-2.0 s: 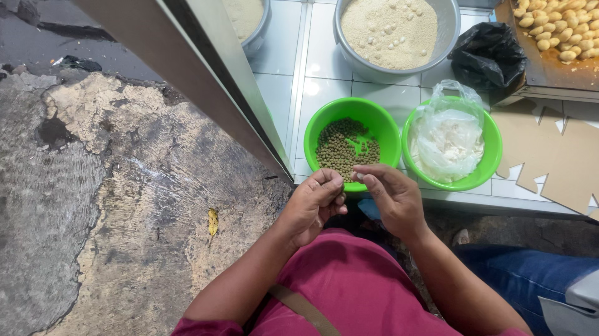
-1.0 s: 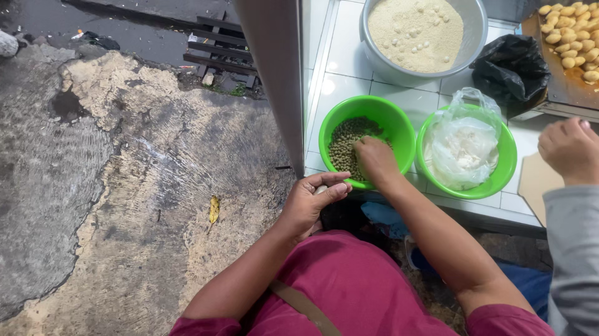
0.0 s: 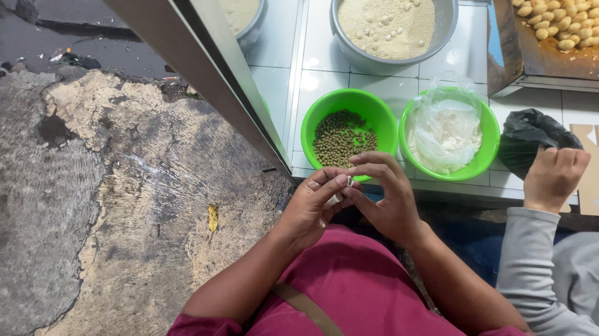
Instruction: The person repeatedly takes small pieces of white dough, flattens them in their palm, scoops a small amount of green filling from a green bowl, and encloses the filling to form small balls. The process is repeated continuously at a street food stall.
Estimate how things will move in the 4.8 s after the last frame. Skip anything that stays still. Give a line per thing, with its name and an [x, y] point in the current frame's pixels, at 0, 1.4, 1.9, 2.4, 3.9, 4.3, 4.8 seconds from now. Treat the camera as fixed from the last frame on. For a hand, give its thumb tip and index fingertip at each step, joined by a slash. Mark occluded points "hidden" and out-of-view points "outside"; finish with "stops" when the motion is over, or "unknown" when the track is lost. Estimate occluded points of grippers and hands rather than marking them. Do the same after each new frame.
lump of white dough: [333, 199] hidden [333, 177] [327, 179] [311, 177] [316, 175] [331, 190]
left hand: [342, 177]/[347, 175] [339, 173]/[358, 161] [327, 159]/[346, 158] [344, 176]/[346, 171] [333, 173]/[340, 162] [337, 167]/[343, 155] [339, 168]/[348, 166]
right hand: [350, 190]/[355, 175] [365, 168]/[359, 151] [360, 170]/[356, 159] [355, 182]/[356, 172] [340, 146]/[343, 144] [345, 175]/[344, 164] [346, 181]/[351, 169]

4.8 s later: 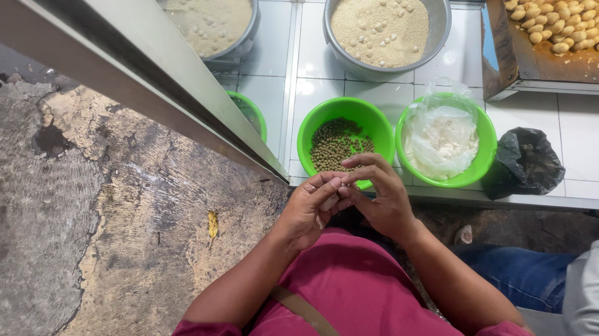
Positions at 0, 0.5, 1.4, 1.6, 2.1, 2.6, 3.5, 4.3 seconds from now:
lump of white dough: [329, 201] [329, 205] [322, 184] [320, 178] [321, 189] [322, 199] [311, 193] hidden
left hand: [336, 179]/[345, 176] [339, 185]/[351, 172] [322, 178]/[335, 163] [333, 175]/[335, 163] [334, 180]/[340, 172] [331, 182]/[344, 174] [332, 188]/[336, 175] [332, 180]/[336, 174]
right hand: [343, 192]/[347, 179] [347, 195]/[349, 183] [334, 187]/[323, 180] [337, 186]/[335, 173] [346, 186]/[343, 177] [356, 180]/[349, 170] [360, 156]/[359, 152] [344, 188]/[342, 178]

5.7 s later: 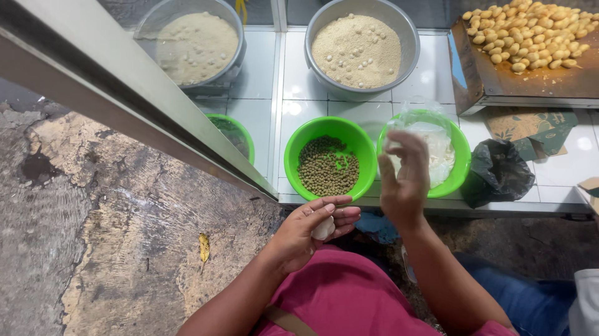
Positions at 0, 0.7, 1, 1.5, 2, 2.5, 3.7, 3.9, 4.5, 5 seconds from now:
lump of white dough: [323, 228] [327, 197] [325, 199] [322, 202] [301, 203] [296, 213] [314, 226] [316, 221] [320, 205] [324, 192]
small white dough piece: hidden hidden hidden [340, 191] [313, 194] hidden hidden hidden hidden hidden
left hand: [330, 205]/[347, 198] [316, 187]/[324, 183] [321, 193]/[329, 188] [319, 192]/[325, 194] [316, 197]/[321, 184] [316, 208]/[321, 197] [319, 204]/[330, 198] [321, 200]/[332, 190] [330, 208]/[340, 190] [317, 179]/[325, 175]
right hand: [379, 160]/[393, 138] [333, 194]/[330, 184] [330, 200]/[327, 189] [345, 192]/[339, 182] [335, 162]/[331, 157] [325, 172]/[326, 168] [328, 213]/[328, 203] [332, 210]/[329, 197] [385, 144]/[388, 122] [337, 190]/[333, 178]

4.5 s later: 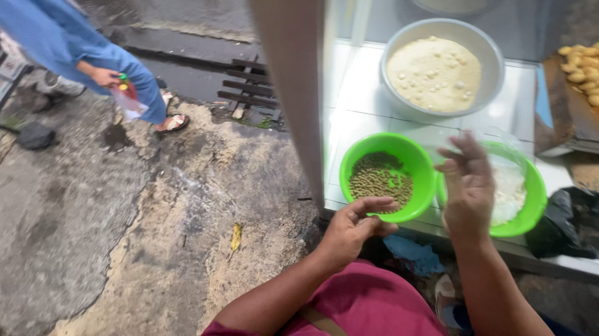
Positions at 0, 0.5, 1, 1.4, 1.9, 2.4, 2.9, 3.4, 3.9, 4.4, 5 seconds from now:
lump of white dough: [366, 213] [372, 201] [357, 202] [351, 204] [344, 207] [338, 210] [334, 206] [341, 205] [363, 216] [363, 223] [359, 221]
small white dough piece: hidden hidden hidden [383, 192] [371, 199] [360, 206] [354, 202] [364, 199] [381, 205] hidden hidden
left hand: [376, 218]/[390, 203] [369, 186]/[376, 185] [375, 199]/[376, 194] [360, 197]/[371, 191] [366, 207]/[374, 200] [358, 201]/[368, 195] [346, 197]/[354, 194] [359, 201]/[364, 194] [373, 204]/[378, 202] [376, 209]/[383, 198] [365, 200]/[375, 186]
right hand: [447, 165]/[455, 143] [387, 201]/[386, 189] [383, 205]/[383, 194] [386, 196]/[384, 186] [371, 190]/[369, 167] [375, 188]/[373, 184] [376, 192]/[375, 184] [372, 211]/[369, 200] [382, 213]/[387, 202] [385, 217]/[387, 206] [413, 178]/[408, 168]

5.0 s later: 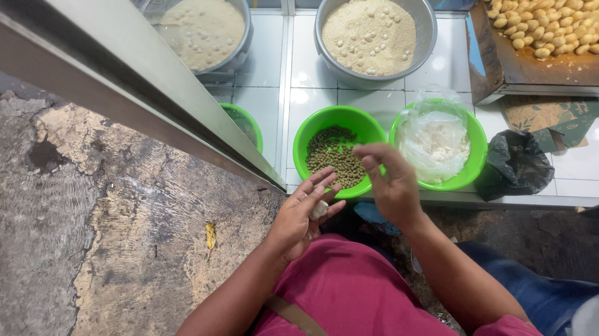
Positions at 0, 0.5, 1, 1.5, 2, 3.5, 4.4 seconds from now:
lump of white dough: [318, 209] [323, 190] hidden hidden hidden [318, 206] [314, 195]
left hand: [319, 187]/[328, 170] [317, 185]/[327, 179] [316, 187]/[326, 176] [312, 190]/[319, 180] [317, 183]/[322, 173] [317, 181]/[334, 181] [314, 177]/[330, 177]
right hand: [361, 158]/[355, 148] [340, 188]/[336, 178] [347, 150]/[344, 145] [348, 162]/[346, 161] [323, 194]/[320, 183] [336, 185]/[335, 174] [340, 183]/[338, 171]

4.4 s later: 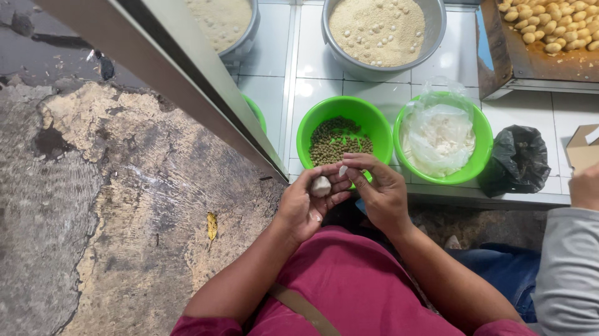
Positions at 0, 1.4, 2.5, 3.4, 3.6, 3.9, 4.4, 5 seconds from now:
lump of white dough: [320, 187] [308, 186] [307, 192] [327, 202] [325, 203] [321, 202] [314, 195] [316, 190]
small white dough piece: [343, 171] [316, 164] [330, 177] [342, 184] [341, 185] hidden hidden hidden
left hand: [320, 169]/[337, 169] [309, 165]/[318, 158] [324, 180]/[330, 171] [332, 182]/[344, 176] [332, 181]/[346, 175] [329, 182]/[338, 170] [313, 172]/[325, 158] [320, 170]/[331, 174]
right hand: [347, 175]/[346, 163] [335, 195]/[320, 184] [338, 177]/[335, 171] [340, 193]/[342, 179] [341, 194]/[344, 179] [343, 193]/[336, 180] [343, 159]/[336, 146] [347, 180]/[343, 169]

